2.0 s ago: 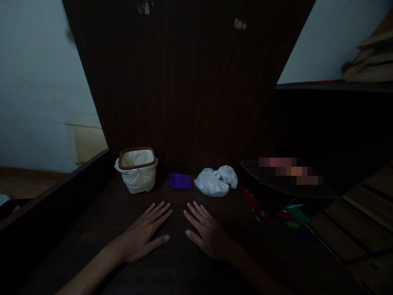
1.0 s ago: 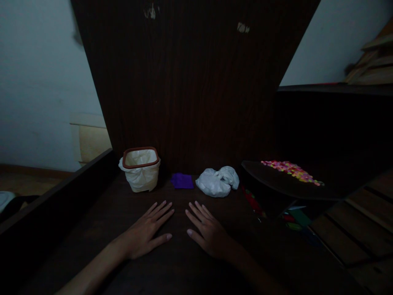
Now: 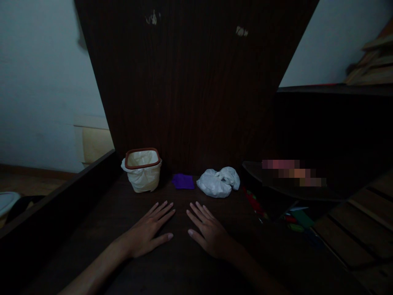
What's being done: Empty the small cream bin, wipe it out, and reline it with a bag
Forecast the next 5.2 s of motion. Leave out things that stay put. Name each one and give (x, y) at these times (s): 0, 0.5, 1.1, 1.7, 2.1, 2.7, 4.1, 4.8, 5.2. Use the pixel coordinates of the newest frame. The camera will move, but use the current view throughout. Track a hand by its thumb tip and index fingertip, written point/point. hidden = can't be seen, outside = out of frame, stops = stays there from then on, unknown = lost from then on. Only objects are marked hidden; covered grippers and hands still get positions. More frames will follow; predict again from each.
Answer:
small cream bin: (144, 174) (144, 174) (146, 174) (163, 192) (192, 222) (198, 225) (192, 228) stops
brown bin rim ring: (143, 158) (143, 158) (142, 159) (159, 175) (191, 203) (197, 212) (109, 219) (125, 225) (117, 232)
thin white bin liner: (142, 174) (142, 174) (144, 171) (161, 188) (190, 212) (194, 213) (190, 220) (191, 228) (202, 213)
left hand: (172, 237)/(178, 211) (172, 235)/(177, 212) (151, 168)/(150, 166) (161, 188)/(166, 186) (193, 222)/(199, 219) (204, 229)/(202, 239) (112, 234)/(112, 234) (125, 245)/(130, 240) (142, 241)/(145, 210)
right hand: (189, 232)/(186, 212) (188, 232)/(186, 212) (187, 233)/(186, 212) (193, 226)/(192, 201) (199, 235)/(212, 176) (198, 245)/(213, 179) (215, 253)/(215, 186) (213, 220)/(205, 220) (234, 206)/(227, 187)

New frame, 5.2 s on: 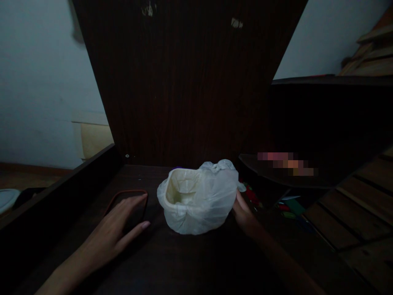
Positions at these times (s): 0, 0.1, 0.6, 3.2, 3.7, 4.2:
thin white bin liner: (199, 199) (202, 198) (195, 196) (188, 160) (149, 168) (145, 171)
white plastic bag with paper scraps: (222, 166) (222, 166) (222, 166) (222, 166) (222, 166) (213, 173)
left hand: (143, 225)/(145, 197) (156, 220)/(153, 186) (167, 200)/(172, 199) (189, 174)/(196, 151) (151, 165)/(153, 165) (144, 172)/(142, 162)
right hand: (228, 192)/(223, 177) (227, 192)/(222, 171) (204, 182)/(197, 173) (188, 144)/(186, 147) (225, 146)/(219, 145) (220, 167)/(215, 162)

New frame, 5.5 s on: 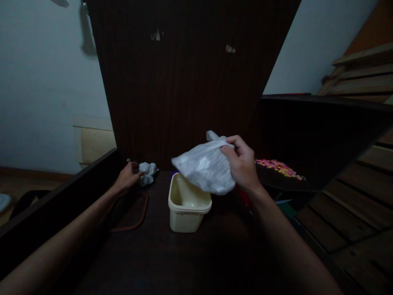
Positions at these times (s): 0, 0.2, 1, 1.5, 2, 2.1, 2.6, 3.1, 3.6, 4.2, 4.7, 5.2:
white plastic bag with paper scraps: (206, 166) (193, 186) (192, 190) (190, 190) (189, 188) (190, 188) (193, 186) (192, 187) (189, 185) stops
left hand: (143, 172)/(139, 166) (145, 170)/(142, 164) (183, 183)/(186, 179) (185, 187)/(188, 182) (187, 192)/(186, 183) (187, 194)/(184, 187) (189, 199)/(186, 202) (201, 185)/(194, 177) (193, 172)/(194, 174) (193, 169)/(190, 176) (196, 168)/(190, 174) (197, 168)/(193, 170)
right hand: (220, 148)/(220, 149) (196, 171)/(191, 171) (190, 176)/(190, 178) (191, 174)/(191, 176) (194, 179)/(189, 176) (196, 177)/(191, 177) (198, 170)/(191, 172) (196, 168)/(196, 164) (198, 170)/(197, 167) (196, 178)/(194, 174) (198, 179)/(198, 177) (196, 177)/(197, 173)

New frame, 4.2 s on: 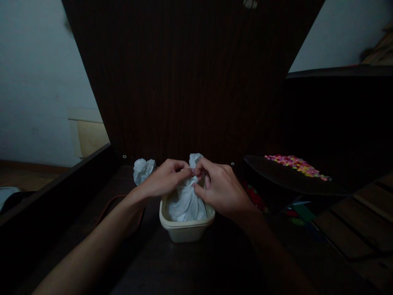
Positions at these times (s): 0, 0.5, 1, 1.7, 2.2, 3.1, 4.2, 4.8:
left hand: (195, 172)/(191, 180) (199, 171)/(192, 177) (200, 172)/(195, 173) (199, 174)/(193, 171) (196, 171)/(199, 166) (191, 171)/(189, 181) (197, 171)/(194, 178) (197, 171)/(193, 177)
right hand: (199, 184)/(197, 179) (202, 186)/(202, 185) (199, 184)/(201, 179) (202, 194)/(206, 186) (191, 185)/(195, 179) (195, 192)/(190, 186) (215, 208)/(203, 202) (201, 194)/(209, 198)

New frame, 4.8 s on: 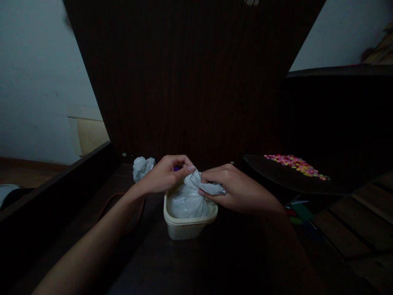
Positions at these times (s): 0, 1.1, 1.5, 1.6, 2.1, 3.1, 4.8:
white plastic bag with paper scraps: (193, 196) (205, 162) (209, 163) (203, 152) (200, 170) (192, 167) (182, 233)
left hand: (197, 169)/(193, 175) (202, 193)/(204, 178) (192, 185)/(199, 155) (192, 183)/(198, 155) (189, 158)/(186, 155) (161, 146)/(164, 144) (137, 170)/(141, 169)
right hand: (201, 192)/(209, 196) (225, 143)/(223, 134) (243, 140)/(221, 138) (237, 146)/(221, 136) (195, 174)/(188, 164) (232, 162)/(217, 157) outside

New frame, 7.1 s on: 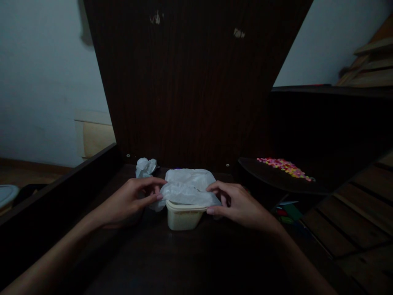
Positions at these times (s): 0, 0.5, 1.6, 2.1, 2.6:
white plastic bag with paper scraps: (188, 189) (185, 215) stops
left hand: (164, 195)/(169, 187) (151, 244)/(157, 250) (162, 224)/(172, 224) (190, 191)/(193, 193) (179, 202)/(188, 200)
right hand: (207, 208)/(207, 194) (210, 263)/(198, 258) (208, 225)/(209, 232) (207, 198)/(204, 189) (211, 214)/(210, 222)

